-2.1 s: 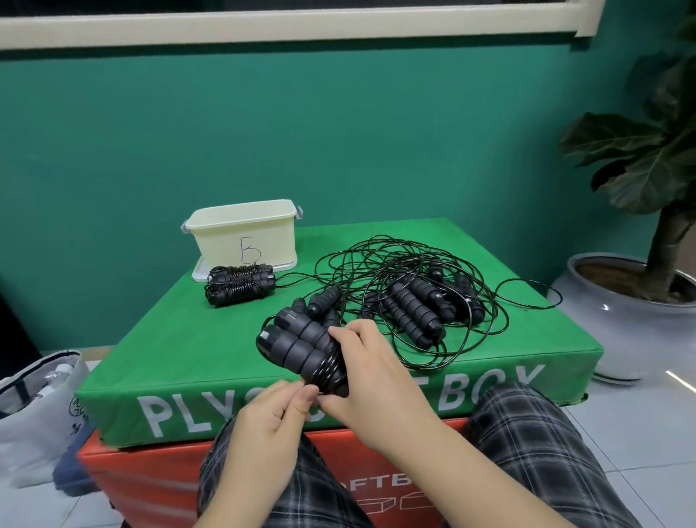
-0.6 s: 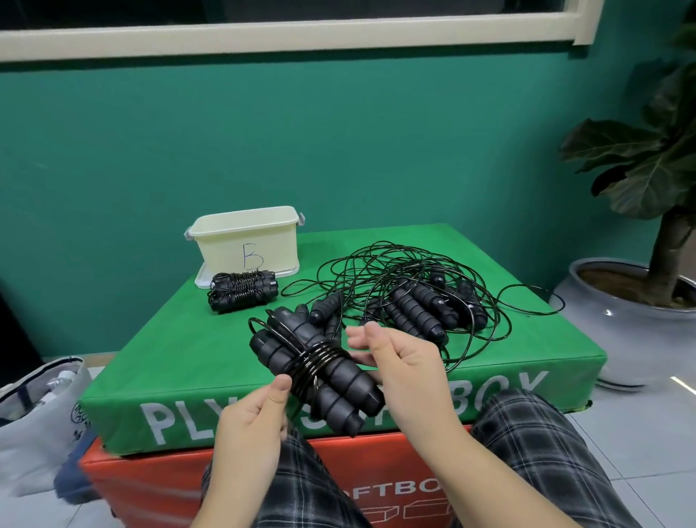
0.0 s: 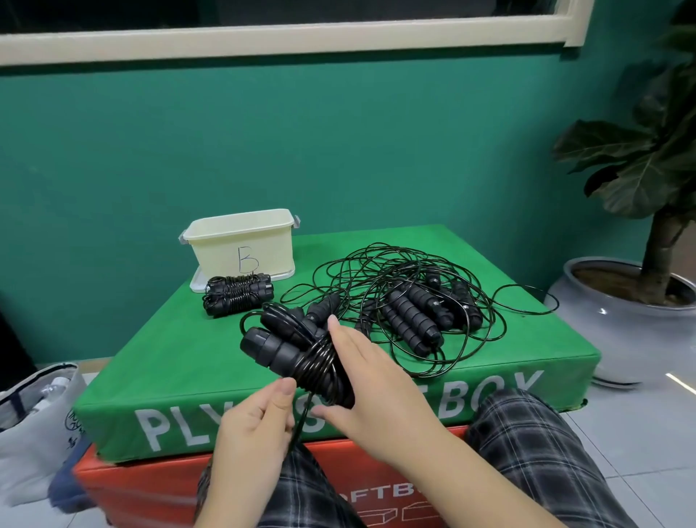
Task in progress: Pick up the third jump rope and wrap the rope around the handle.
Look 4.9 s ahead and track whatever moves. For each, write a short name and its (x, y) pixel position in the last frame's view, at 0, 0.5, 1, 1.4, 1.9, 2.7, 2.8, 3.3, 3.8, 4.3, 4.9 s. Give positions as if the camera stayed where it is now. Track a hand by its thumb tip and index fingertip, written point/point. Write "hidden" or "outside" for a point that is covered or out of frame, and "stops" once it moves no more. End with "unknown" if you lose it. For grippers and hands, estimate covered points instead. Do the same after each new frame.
black jump rope with foam handles: (308, 359) (310, 358) (320, 345) (295, 369) (295, 366) (328, 356) (331, 355) (311, 389) (308, 370) (320, 375) (327, 364)
left hand: (290, 379)/(295, 431) (287, 387)/(300, 428) (298, 389)/(318, 376) (278, 391)/(300, 385) (292, 382)/(286, 429) (303, 385)/(321, 397) (302, 383)/(316, 381) (277, 394)/(316, 400) (287, 375)/(288, 412) (311, 393)/(305, 435) (308, 383)/(316, 410)
right hand: (307, 403)/(325, 305) (304, 400)/(329, 316) (324, 371)/(339, 307) (308, 391)/(305, 352) (290, 421)/(294, 329) (319, 395)/(336, 334) (318, 395)/(340, 337) (302, 407)/(299, 367) (335, 350)/(314, 326) (307, 410)/(334, 325) (322, 381)/(322, 332)

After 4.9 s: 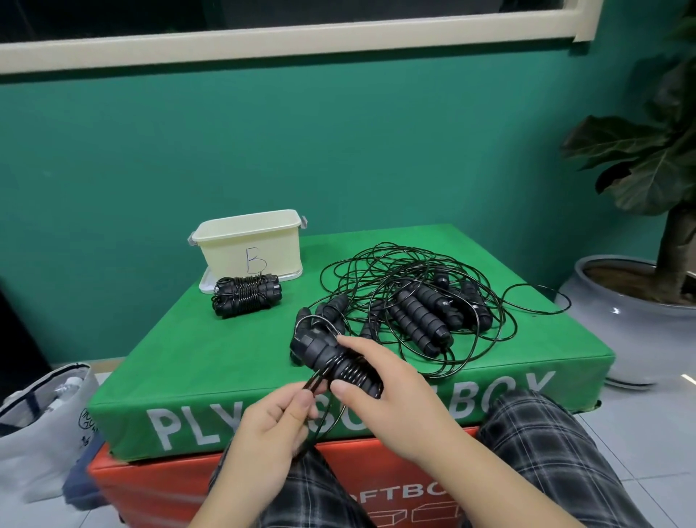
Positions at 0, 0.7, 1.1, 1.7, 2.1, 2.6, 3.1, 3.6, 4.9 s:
black jump rope with foam handles: (337, 365) (324, 392) (324, 380) (338, 364) (335, 364) (328, 392) (329, 375) (338, 354) (335, 385)
left hand: (318, 384)/(327, 411) (304, 399)/(314, 419) (308, 388)/(320, 415) (322, 389)/(333, 382) (312, 382)/(313, 396) (292, 385)/(306, 419) (300, 387)/(310, 421) (316, 388)/(339, 379) (303, 399)/(298, 429)
right hand: (333, 381)/(331, 332) (327, 382)/(312, 349) (333, 363)/(311, 331) (322, 402)/(331, 319) (324, 400)/(333, 340) (325, 396)/(316, 341) (343, 356)/(323, 327) (328, 380)/(347, 302) (343, 357)/(316, 341)

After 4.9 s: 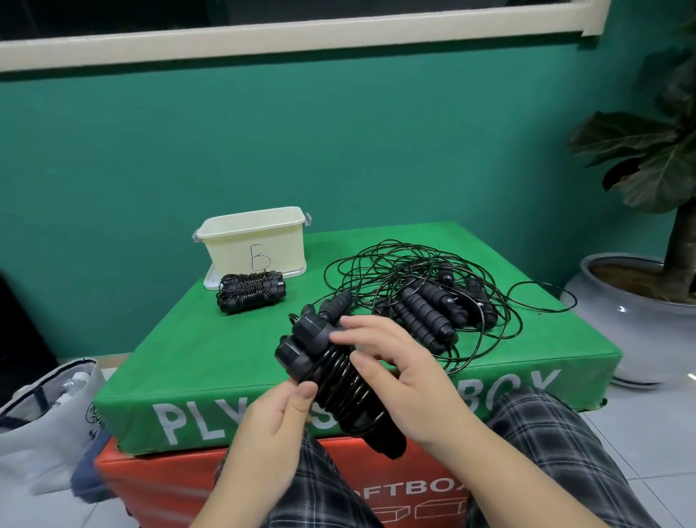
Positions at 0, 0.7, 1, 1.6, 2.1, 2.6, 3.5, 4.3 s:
black jump rope with foam handles: (340, 381) (346, 372) (364, 355) (346, 384) (335, 384) (342, 368) (344, 388) (335, 369)
left hand: (309, 394)/(304, 424) (337, 403)/(335, 405) (346, 406)/(367, 380) (298, 380)/(307, 393) (305, 375)/(298, 416) (324, 391)/(337, 405) (303, 403)/(337, 361) (306, 383)/(315, 401)
right hand: (349, 353)/(322, 337) (334, 401)/(352, 318) (350, 375)/(364, 318) (335, 394)/(341, 362) (345, 360)/(325, 337) (324, 403)/(332, 315) (338, 414)/(331, 355) (333, 379)/(323, 316)

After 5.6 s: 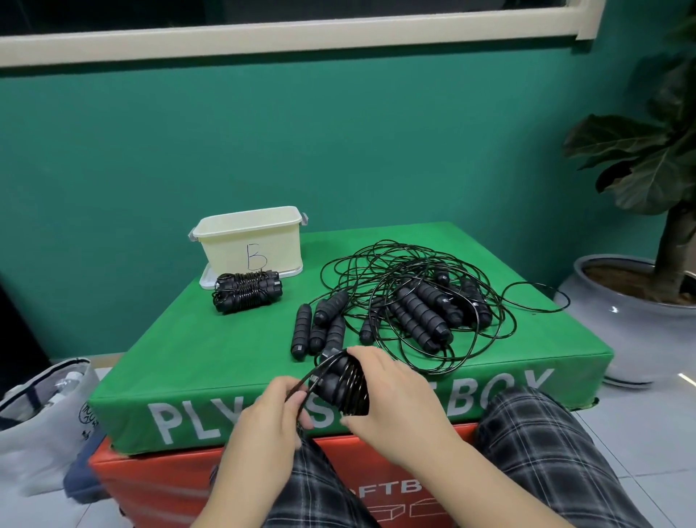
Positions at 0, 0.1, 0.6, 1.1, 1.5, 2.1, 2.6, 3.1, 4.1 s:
black jump rope with foam handles: (343, 383) (346, 383) (349, 375) (354, 370) (340, 392) (321, 408) (325, 411) (319, 429) (311, 433)
left hand: (300, 389)/(307, 405) (304, 386)/(314, 405) (335, 399)/(338, 428) (314, 396)/(332, 417) (294, 397)/(317, 427) (293, 370)/(297, 371) (305, 379)/(322, 376) (314, 364)/(315, 377) (315, 380)/(311, 374)
right hand: (340, 406)/(340, 337) (344, 404)/(342, 338) (338, 407)/(344, 328) (340, 401)/(348, 326) (333, 420)/(322, 350) (324, 387)/(302, 343) (333, 378)/(329, 355) (320, 386)/(309, 372) (327, 383)/(338, 316)

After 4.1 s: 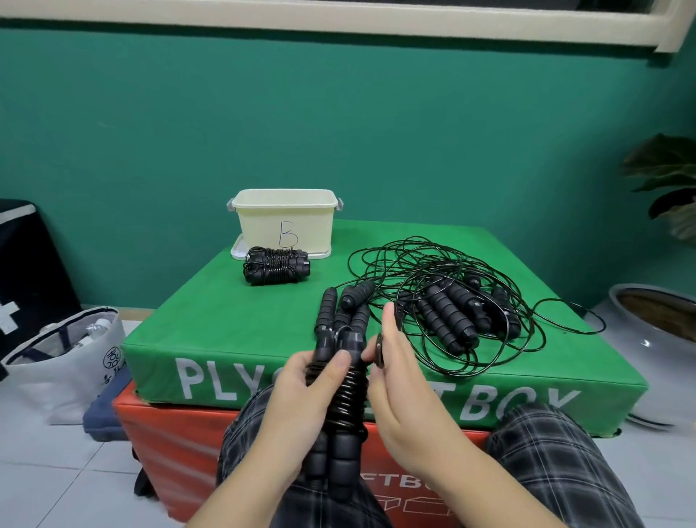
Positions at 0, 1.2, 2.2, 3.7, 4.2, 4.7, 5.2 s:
black jump rope with foam handles: (340, 408) (340, 406) (342, 403) (337, 397) (334, 385) (337, 375) (348, 381)
left hand: (351, 358)/(342, 353) (349, 358)/(320, 320) (340, 347)/(328, 320) (337, 355)/(332, 335) (312, 333)/(318, 317) (301, 326)/(314, 313) (315, 341)/(325, 335)
right hand: (362, 363)/(384, 299) (362, 368)/(354, 332) (360, 353)/(359, 322) (352, 363)/(339, 351) (351, 352)/(325, 364) (327, 383)/(341, 321) (343, 381)/(349, 323)

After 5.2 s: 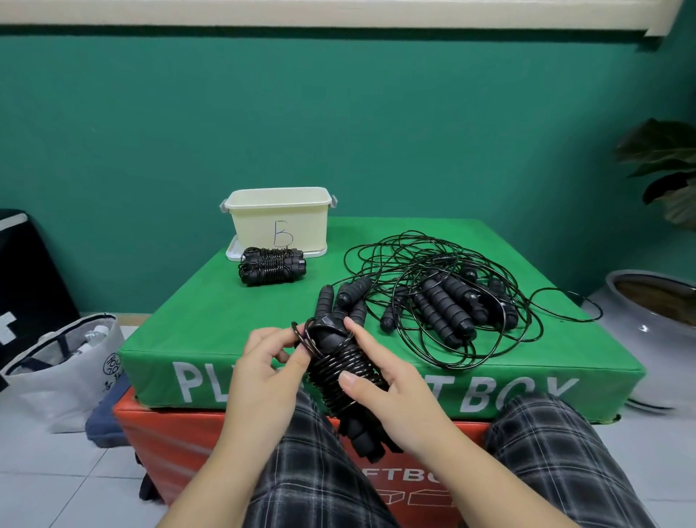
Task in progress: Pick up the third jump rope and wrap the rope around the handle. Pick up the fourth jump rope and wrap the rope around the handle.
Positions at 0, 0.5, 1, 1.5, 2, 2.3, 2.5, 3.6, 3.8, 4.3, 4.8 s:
black jump rope with foam handles: (343, 379) (347, 370) (355, 368) (347, 356) (354, 346) (347, 331) (334, 323) (272, 282) stops
black jump rope with foam handles: (350, 297) (350, 297) (350, 297) (350, 297) (350, 297) (350, 297) (350, 297) (342, 312) (345, 308) (354, 304) (356, 308)
left hand: (309, 340)/(319, 334) (305, 345)/(298, 368) (311, 348)/(325, 358) (339, 368)/(317, 392) (343, 357)/(329, 333) (333, 352)/(339, 295) (311, 345)/(324, 295) (276, 299)/(270, 264) (314, 298)/(313, 277) (365, 289)/(363, 299) (373, 305)/(378, 293)
right hand: (339, 379)/(343, 320) (341, 376)/(336, 328) (337, 379)/(348, 320) (332, 378)/(354, 353) (341, 358)/(369, 328) (334, 332)/(357, 310) (317, 321)/(334, 302) (342, 288)/(344, 285) (352, 288)/(351, 282) (432, 283)/(432, 272) (432, 295)/(454, 283)

